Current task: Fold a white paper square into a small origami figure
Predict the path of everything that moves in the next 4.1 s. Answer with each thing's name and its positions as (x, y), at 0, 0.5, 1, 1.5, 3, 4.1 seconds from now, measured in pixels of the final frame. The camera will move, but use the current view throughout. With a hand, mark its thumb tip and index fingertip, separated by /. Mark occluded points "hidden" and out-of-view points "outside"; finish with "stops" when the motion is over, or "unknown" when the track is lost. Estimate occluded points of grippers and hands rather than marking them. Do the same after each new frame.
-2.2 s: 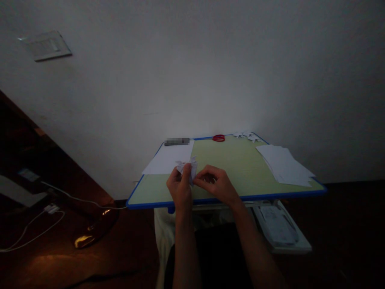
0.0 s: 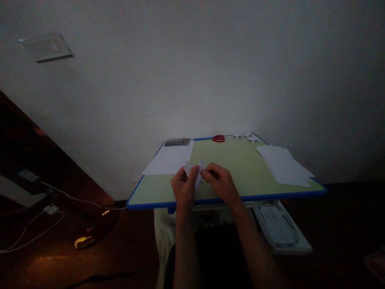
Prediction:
folded white origami paper: (195, 172) (195, 170) (189, 169) (189, 170) (207, 164) (206, 162)
left hand: (197, 167)/(197, 171) (198, 167)/(196, 170) (192, 166)/(189, 167) (192, 166)/(189, 166) (204, 168)/(201, 167) (209, 172)/(200, 167)
right hand: (201, 171)/(205, 179) (203, 169)/(205, 175) (195, 182)/(199, 184) (196, 180)/(199, 185) (209, 163)/(212, 169) (210, 161)/(211, 169)

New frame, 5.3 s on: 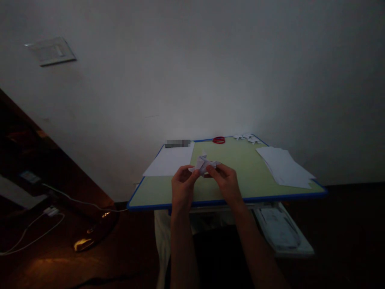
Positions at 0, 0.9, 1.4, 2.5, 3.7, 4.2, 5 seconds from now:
left hand: (199, 171)/(194, 167) (199, 169)/(191, 162) (201, 168)/(202, 172) (194, 167)/(194, 171) (196, 167)/(196, 174) (208, 171)/(206, 178) (201, 166)/(200, 170)
right hand: (206, 167)/(205, 170) (207, 167)/(204, 168) (208, 165)/(205, 165) (204, 168)/(205, 172) (206, 167)/(208, 168) (213, 161)/(213, 164) (208, 165)/(210, 167)

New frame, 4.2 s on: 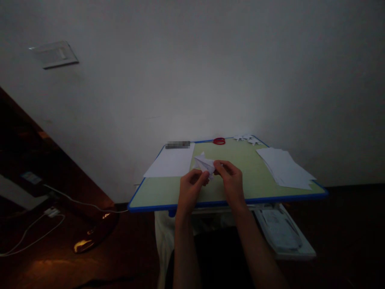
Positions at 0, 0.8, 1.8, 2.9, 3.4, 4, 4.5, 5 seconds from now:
folded white origami paper: (206, 165) (200, 161) (199, 164) (199, 169) stops
left hand: (209, 173)/(207, 179) (202, 168)/(201, 172) (198, 168)/(192, 164) (196, 168)/(194, 169) (196, 168)/(193, 168) (198, 169)/(195, 168) stops
right hand: (214, 163)/(214, 165) (209, 166)/(211, 169) (203, 172)/(203, 165) (197, 177)/(200, 177) (198, 175)/(199, 180) (199, 176)/(200, 180) (201, 173)/(203, 174) (201, 173)/(204, 177)

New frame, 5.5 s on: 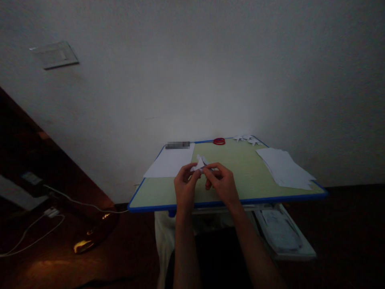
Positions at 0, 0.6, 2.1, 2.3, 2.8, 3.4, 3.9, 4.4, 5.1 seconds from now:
folded white origami paper: (200, 165) (203, 169) (204, 172) (201, 172) (195, 174) (195, 172) (198, 167) (195, 169) (194, 171)
left hand: (201, 170)/(197, 165) (201, 171)/(198, 163) (202, 170)/(198, 166) (200, 169)/(196, 166) (194, 168)/(190, 165) (192, 167)/(187, 163) (193, 165)/(183, 157) (197, 167)/(197, 166) (195, 168)/(193, 167)
right hand: (204, 169)/(205, 171) (207, 168)/(206, 160) (206, 170)/(207, 163) (204, 171)/(205, 165) (201, 175)/(201, 173) (201, 174)/(201, 174) (207, 168)/(207, 167) (204, 172)/(203, 173) (201, 175)/(202, 176)

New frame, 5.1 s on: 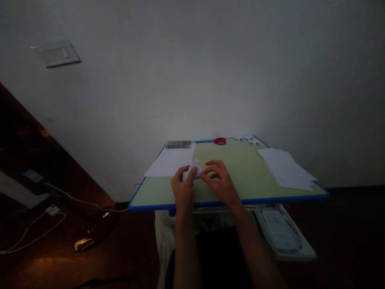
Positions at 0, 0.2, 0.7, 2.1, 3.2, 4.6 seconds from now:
left hand: (195, 167)/(193, 167) (196, 167)/(193, 167) (193, 167)/(190, 167) (192, 167)/(187, 162) (182, 165)/(185, 156) (185, 166)/(190, 159)
right hand: (201, 174)/(202, 176) (202, 173)/(201, 170) (199, 176)/(198, 174) (200, 174)/(195, 169) (202, 172)/(200, 167) (204, 172)/(200, 168)

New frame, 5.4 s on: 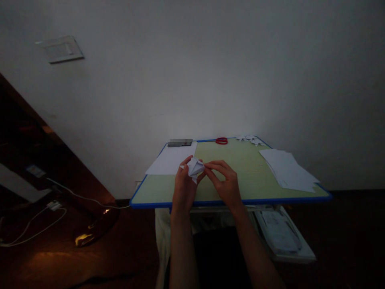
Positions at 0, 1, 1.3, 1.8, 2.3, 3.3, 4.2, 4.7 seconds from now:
folded white origami paper: (196, 168) (197, 168) (197, 168) (196, 169) (199, 168) (203, 168) (203, 171) (204, 171)
left hand: (187, 164)/(192, 157) (189, 166)/(193, 158) (189, 165)/(193, 157) (189, 165)/(194, 157) (194, 166)/(195, 156) (201, 167)/(201, 166) (201, 167)/(200, 170) (200, 169)/(200, 173)
right hand: (206, 170)/(203, 166) (208, 168)/(206, 167) (208, 169)/(207, 169) (208, 170)/(205, 169) (209, 166)/(212, 160) (209, 166)/(214, 155) (207, 169)/(210, 175) (208, 169)/(212, 169)

